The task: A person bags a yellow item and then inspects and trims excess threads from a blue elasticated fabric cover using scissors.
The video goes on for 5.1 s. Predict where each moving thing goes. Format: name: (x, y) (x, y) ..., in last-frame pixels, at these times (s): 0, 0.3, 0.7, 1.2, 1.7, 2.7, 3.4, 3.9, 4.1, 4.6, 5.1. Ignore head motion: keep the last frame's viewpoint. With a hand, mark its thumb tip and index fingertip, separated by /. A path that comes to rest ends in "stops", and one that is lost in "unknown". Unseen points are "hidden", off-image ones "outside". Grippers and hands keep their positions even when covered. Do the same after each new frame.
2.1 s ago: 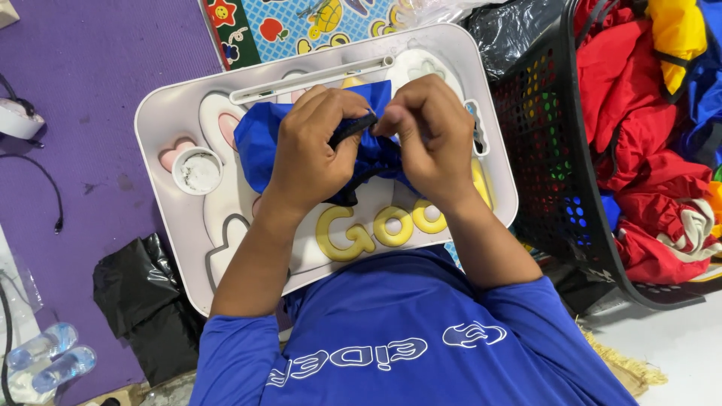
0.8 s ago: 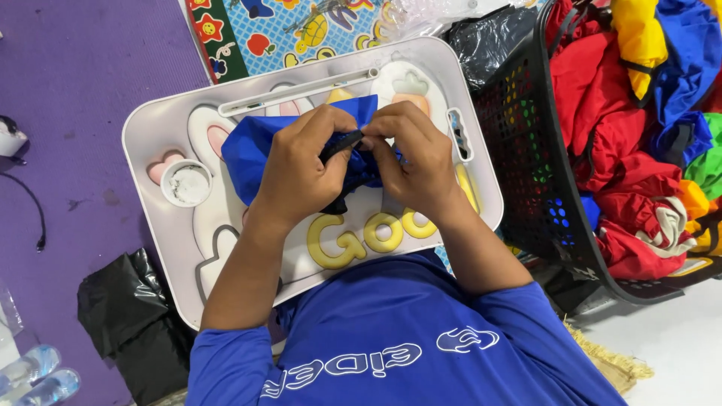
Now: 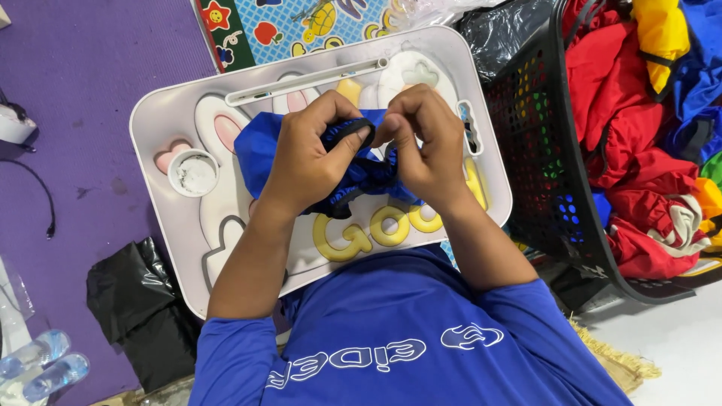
blue fabric cover with black elastic trim: (350, 167) (351, 169) (349, 171) (353, 172) (353, 173) (312, 155) (288, 151) (300, 145) (304, 142) (296, 147) (292, 151)
left hand: (364, 129)/(363, 128) (366, 131)/(363, 131) (365, 134)/(362, 132) (367, 141)/(366, 135) (362, 142)/(368, 136) (320, 102)/(305, 92) (244, 83)/(229, 77) (263, 78)/(252, 69) (270, 78)/(259, 65) (273, 86)/(258, 80) (257, 83)/(245, 73)
right hand: (389, 111)/(383, 121) (383, 116)/(380, 114) (401, 109)/(396, 114) (385, 113)/(382, 121) (378, 125)/(379, 130) (514, 108)/(490, 106) (485, 149)/(474, 145) (498, 167)/(493, 162) (500, 172)/(499, 167) (504, 170)/(507, 167) (524, 135)/(533, 120)

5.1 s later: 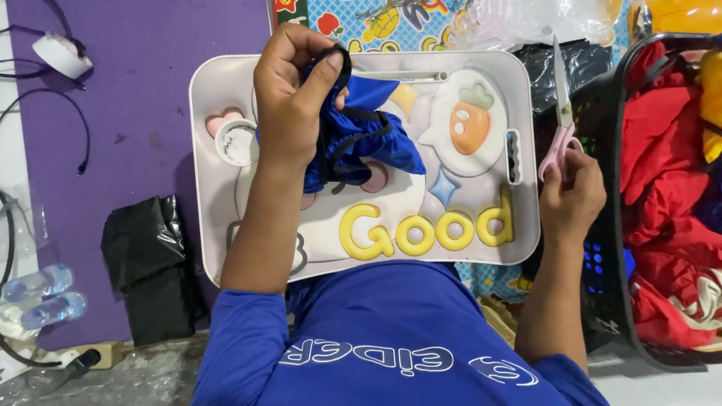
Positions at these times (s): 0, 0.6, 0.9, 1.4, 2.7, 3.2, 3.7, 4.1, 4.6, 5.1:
blue fabric cover with black elastic trim: (352, 133) (354, 143) (357, 143) (358, 143) (361, 145) (360, 146) (361, 149) (361, 154) (359, 153) (363, 148)
pink-handled scissors: (563, 115) (416, 136) (417, 137) (419, 138) (422, 141) (437, 138) (445, 141) (440, 153) (471, 138) (443, 147)
left hand: (338, 61)/(329, 49) (363, 84)/(355, 72) (365, 89)/(357, 75) (367, 90)/(361, 79) (374, 97)/(369, 84) (378, 99)/(372, 85) (378, 109)/(376, 94) (375, 122)/(378, 105) (382, 117)/(380, 101) (381, 111)/(380, 94)
right hand: (553, 170)/(565, 157) (408, 198)/(430, 170) (407, 197)/(432, 169) (416, 192)/(436, 167) (413, 195)/(435, 168) (417, 203)/(436, 182) (431, 209)/(450, 180) (443, 214)/(459, 180) (455, 203)/(468, 183) (430, 216)/(452, 189)

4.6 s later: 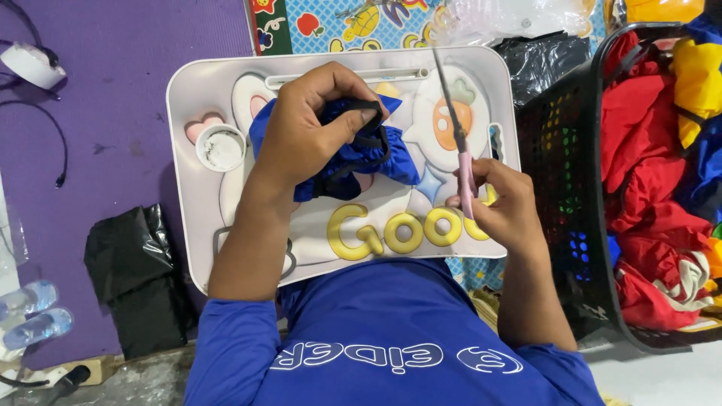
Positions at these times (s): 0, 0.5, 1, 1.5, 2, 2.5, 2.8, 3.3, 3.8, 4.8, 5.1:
pink-handled scissors: (459, 138) (432, 147) (423, 150) (420, 150) (419, 145) (437, 144) (437, 155) (437, 159) (460, 150) (428, 155) (427, 155)
left hand: (371, 119)/(369, 104) (369, 114)/(368, 97) (361, 98)/(361, 91) (364, 98)/(363, 87) (364, 103)/(361, 93) (368, 111)/(370, 100) (366, 124)/(377, 109) (370, 123)/(377, 111) (374, 120)/(379, 111) (372, 114)/(370, 107) (371, 115)/(368, 109)
right hand: (445, 202)/(458, 182) (422, 215)/(442, 188) (407, 218)/(420, 183) (427, 199)/(440, 176) (428, 197)/(437, 174) (421, 210)/(443, 176) (439, 216)/(454, 180) (459, 205)/(456, 178) (455, 208)/(462, 182) (420, 216)/(441, 187) (423, 213)/(443, 189)

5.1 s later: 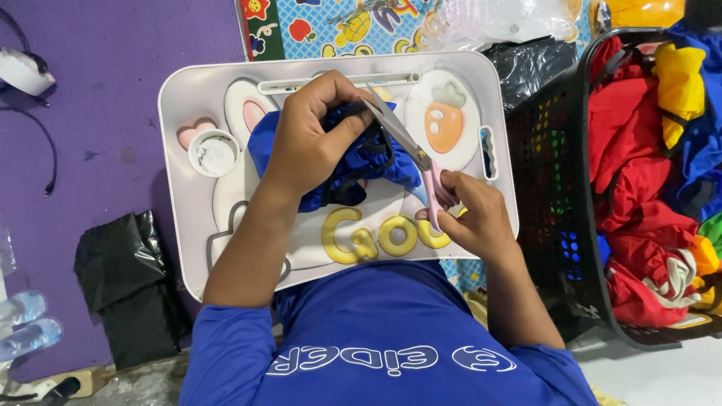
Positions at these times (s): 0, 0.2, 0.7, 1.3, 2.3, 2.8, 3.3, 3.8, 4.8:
pink-handled scissors: (421, 158) (420, 158) (419, 160) (452, 147) (442, 176) (459, 161) (445, 174) stops
left hand: (365, 119)/(363, 113) (366, 119)/(363, 114) (367, 122)/(366, 114) (371, 125)/(373, 117) stops
right hand: (418, 215)/(437, 191) (417, 215)/(436, 192) (414, 217)/(433, 193) (442, 220)/(455, 187) (454, 228)/(457, 200) stops

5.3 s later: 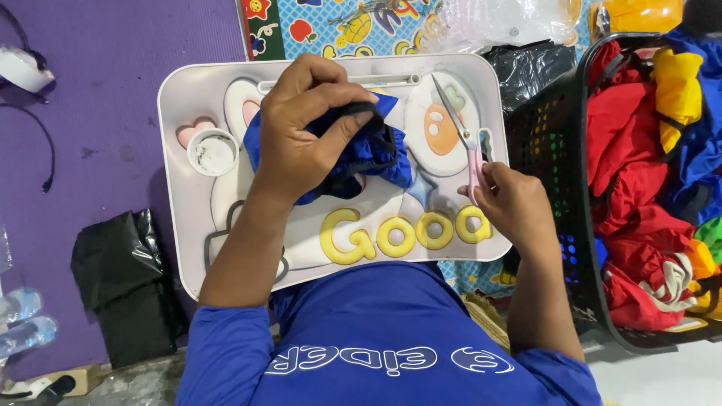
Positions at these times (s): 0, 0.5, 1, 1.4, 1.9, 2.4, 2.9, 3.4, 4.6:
blue fabric cover with black elastic trim: (350, 152) (351, 151) (355, 150) (353, 155) (330, 163) (340, 177) (343, 201) (365, 204) (344, 205)
pink-handled scissors: (468, 140) (463, 146) (461, 144) (455, 139) (455, 139) (455, 139) (455, 139) (455, 139) (430, 141)
left hand: (370, 118)/(372, 105) (339, 114)/(345, 97) (359, 118)/(357, 103) (355, 163)/(358, 159) (259, 170)/(255, 193) (284, 166)/(293, 159) (258, 160)/(275, 165) (384, 183)/(370, 146) (352, 156)/(349, 159)
right hand: (477, 189)/(483, 178) (478, 182)/(489, 185) (471, 180)/(481, 166) (388, 156)/(395, 148) (419, 156)/(432, 162) (406, 166)/(406, 157) (415, 158)/(412, 161) (402, 157)/(394, 161) (446, 184)/(452, 171)

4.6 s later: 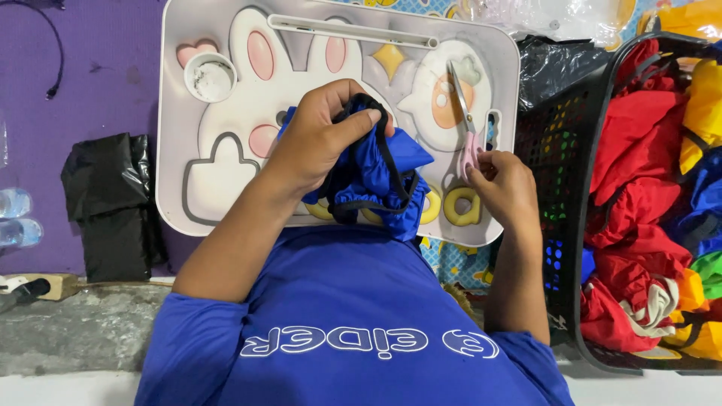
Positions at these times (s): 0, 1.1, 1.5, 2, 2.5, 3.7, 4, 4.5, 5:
blue fabric cover with black elastic trim: (367, 167) (349, 172) (348, 172) (347, 172) (347, 172) (347, 172) (353, 169) (358, 132) (368, 139)
pink-handled scissors: (467, 122) (415, 158) (410, 161) (409, 161) (407, 164) (415, 163) (450, 132) (474, 127) (457, 96)
left hand: (386, 116)/(382, 119) (366, 130)/(369, 123) (362, 132)/(371, 122) (363, 134)/(374, 123) (362, 136)/(372, 126) (360, 133)/(362, 125) (365, 122)/(373, 113) (356, 76)/(371, 58) (375, 120)/(382, 114)
right hand: (469, 174)/(479, 162) (411, 219)/(433, 182) (408, 218)/(429, 184) (406, 216)/(426, 182) (402, 221)/(421, 188) (404, 224)/(422, 185) (436, 192)/(449, 167) (482, 167)/(495, 162) (400, 146)/(426, 117)

